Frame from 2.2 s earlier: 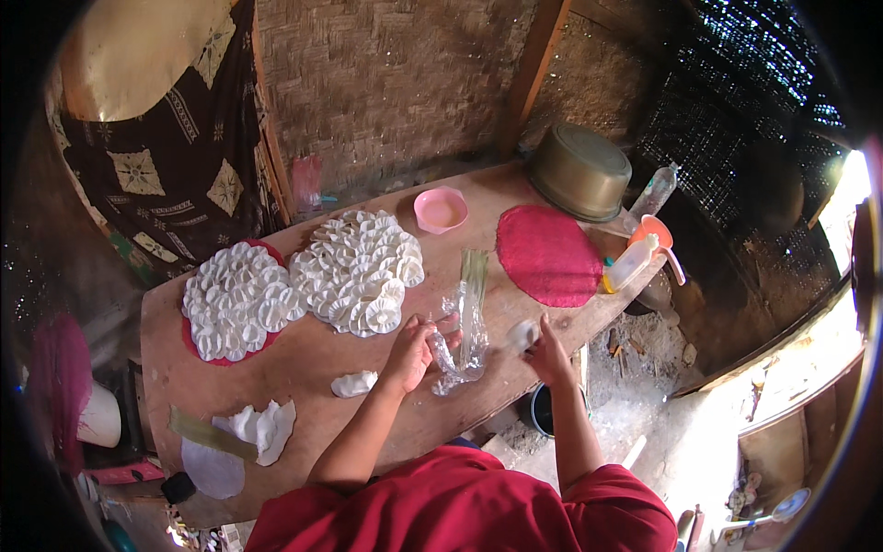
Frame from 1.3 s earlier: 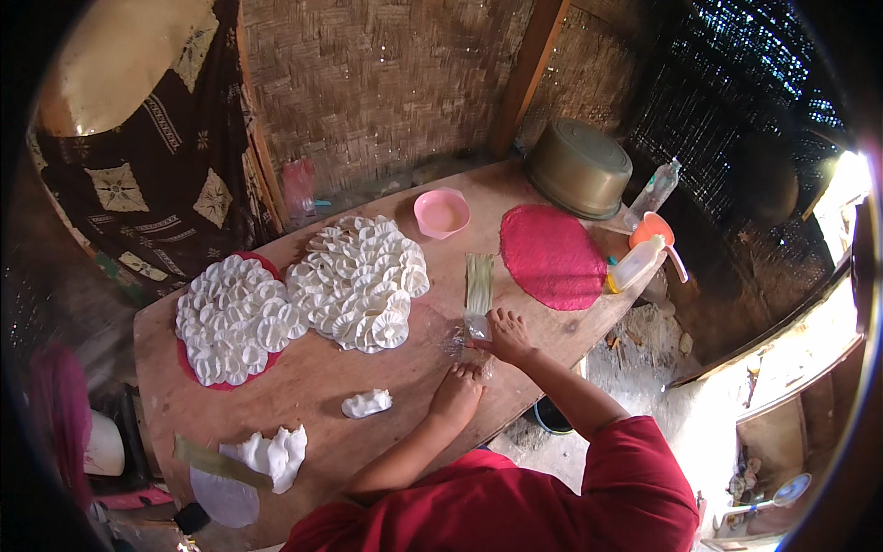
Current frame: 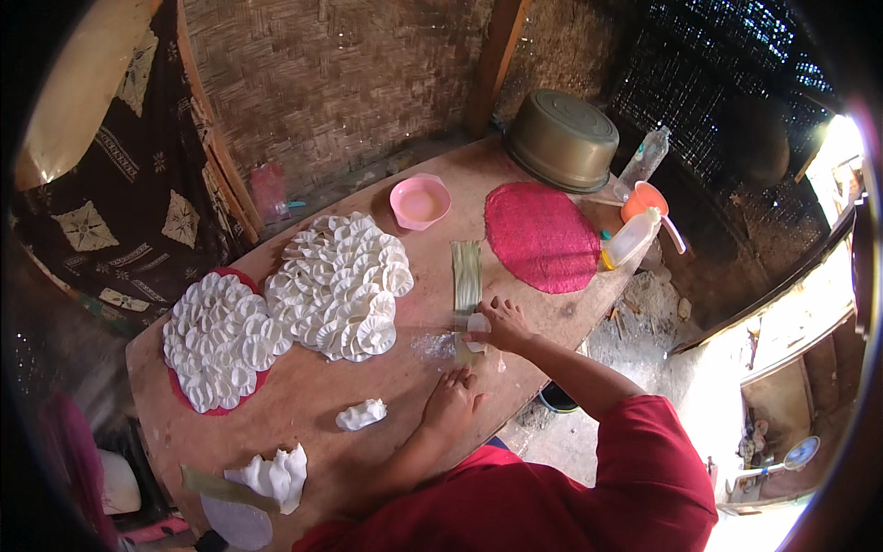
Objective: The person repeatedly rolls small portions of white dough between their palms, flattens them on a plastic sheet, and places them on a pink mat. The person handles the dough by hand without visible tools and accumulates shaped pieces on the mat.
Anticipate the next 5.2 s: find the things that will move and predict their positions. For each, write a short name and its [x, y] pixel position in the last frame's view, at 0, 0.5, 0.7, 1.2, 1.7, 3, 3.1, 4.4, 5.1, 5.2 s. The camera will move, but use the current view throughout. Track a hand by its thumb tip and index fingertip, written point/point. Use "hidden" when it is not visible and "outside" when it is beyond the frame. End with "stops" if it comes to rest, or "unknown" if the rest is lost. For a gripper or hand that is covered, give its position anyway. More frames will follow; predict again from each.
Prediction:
clear plastic sheet: [444, 342] [448, 298] [452, 269] [473, 375] [466, 389] [542, 395] [542, 395] [529, 285] [465, 300] [459, 306]
small white dough lump: [477, 326] [476, 289] [477, 260] [500, 356] [480, 397] hidden hidden [455, 390] [464, 349] [470, 307]
left hand: [483, 395]/[469, 374] [484, 400]/[468, 384] [484, 398]/[469, 382] [447, 348]/[430, 332] [442, 366]/[474, 362] [453, 403]/[499, 384] [454, 402]/[500, 387] [469, 349]/[478, 337] [473, 354]/[468, 336] [487, 369]/[472, 346]
right hand: [467, 340]/[477, 309] [467, 292]/[477, 269] [467, 264]/[476, 245] [488, 361]/[494, 355] [500, 395]/[498, 388] [490, 516]/[425, 466] [504, 528]/[434, 486] [538, 333]/[519, 323] [472, 295]/[476, 290] [466, 298]/[477, 292]

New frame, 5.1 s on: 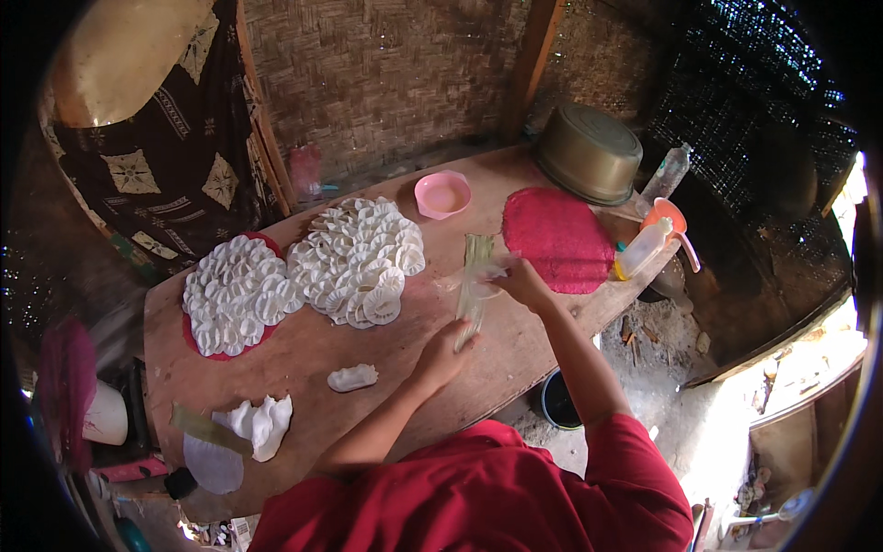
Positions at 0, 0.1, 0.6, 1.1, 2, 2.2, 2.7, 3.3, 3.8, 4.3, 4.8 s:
clear plastic sheet: [473, 290] [468, 298] [464, 300] [477, 258] [468, 300] [462, 278] [475, 245] [482, 257] [481, 334] [495, 372] [495, 372]
small white dough lump: [465, 335] [476, 297] [475, 288] [487, 248] [486, 274] [489, 255] [494, 236] [492, 250] [521, 316] stops
left hand: [472, 340]/[470, 324] [484, 358]/[474, 334] [486, 370]/[473, 343] [484, 371]/[474, 345] [477, 373]/[471, 346] [475, 374]/[472, 348] [476, 369]/[472, 342] [473, 370]/[471, 342] [445, 324]/[438, 309] [483, 306]/[485, 307] [475, 314]/[474, 301]
right hand: [478, 282]/[484, 279] [474, 288]/[486, 285] [471, 317]/[488, 285] [480, 265]/[498, 243] [475, 297]/[483, 274] [476, 275]/[485, 255] [476, 248]/[483, 232] [472, 264]/[479, 246] [508, 284]/[512, 277] [503, 291]/[498, 296] [499, 284]/[491, 291]

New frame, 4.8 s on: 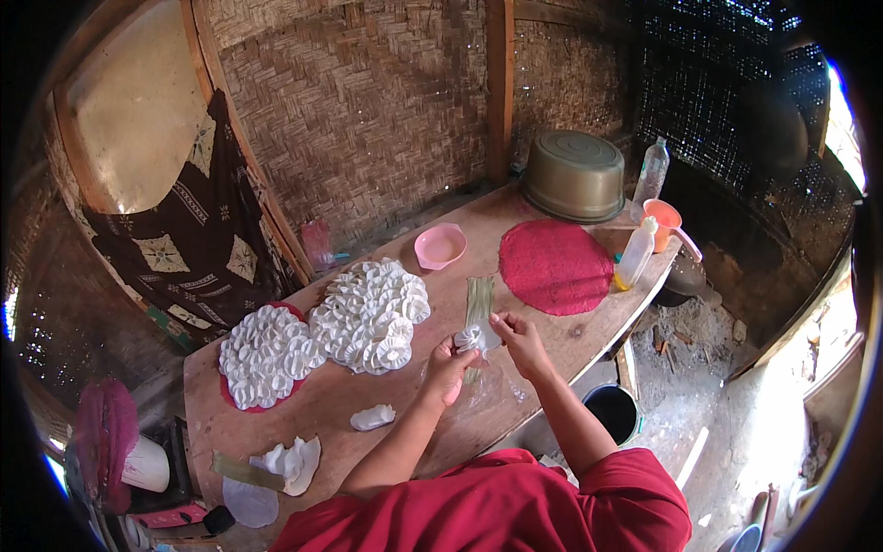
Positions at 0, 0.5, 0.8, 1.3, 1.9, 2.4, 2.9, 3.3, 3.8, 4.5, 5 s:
clear plastic sheet: [483, 391] [483, 391] [483, 391] [483, 391] [483, 391] [456, 374] [459, 377] [423, 351] [448, 323] [463, 326] [476, 289]
small white dough lump: [505, 340] [505, 340] [505, 340] [505, 340] [505, 340] [497, 331] [497, 334] [447, 374] [447, 328] [451, 300] [469, 272]
ridged white dough rosette: [470, 339] [448, 331] [458, 341] [465, 336] [569, 287] [560, 293] stops
left hand: [475, 347]/[474, 336] [421, 321]/[437, 320] [425, 320]/[444, 334] [454, 329]/[462, 341] [411, 355]/[414, 348] [442, 383]/[430, 363] [452, 376]/[444, 368] [417, 334]/[420, 334] [487, 394]/[476, 373] [493, 404]/[479, 385] [492, 406]/[479, 385]
right hand: [493, 317]/[489, 325] [478, 336]/[465, 335] [481, 319]/[474, 319] [472, 335]/[474, 324] [575, 268]/[575, 279] [523, 337]/[530, 327] [516, 341]/[521, 329] [515, 324]/[471, 366] [475, 336]/[474, 326] [481, 348]/[492, 324] [486, 299]/[496, 281]

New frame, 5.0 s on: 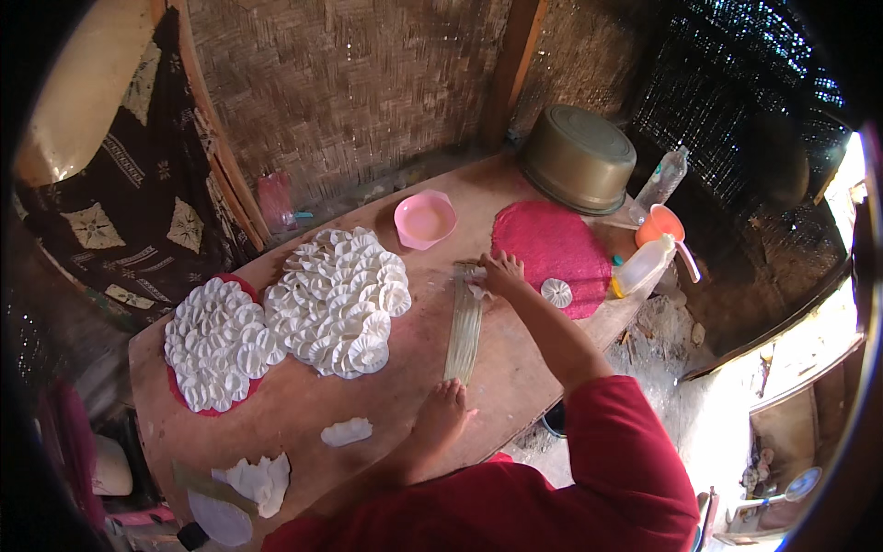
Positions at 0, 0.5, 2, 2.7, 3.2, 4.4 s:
clear plastic sheet: [466, 279] [461, 371] [485, 421] stops
small white dough lump: [477, 276] [510, 344] hidden hidden hidden [508, 361]
ridged white dough rosette: hidden hidden [461, 351] [474, 356] [458, 351] [554, 289]
left hand: [474, 411]/[461, 388] [451, 349]/[447, 337] [469, 356]/[463, 342] [458, 358]/[468, 340] [450, 353]/[457, 338] [416, 357]/[429, 342]
right hand: [469, 284]/[481, 264] [497, 334]/[506, 322] [480, 357]/[479, 339] [475, 358]/[476, 336] [493, 367]/[467, 352] [572, 304]/[555, 290]

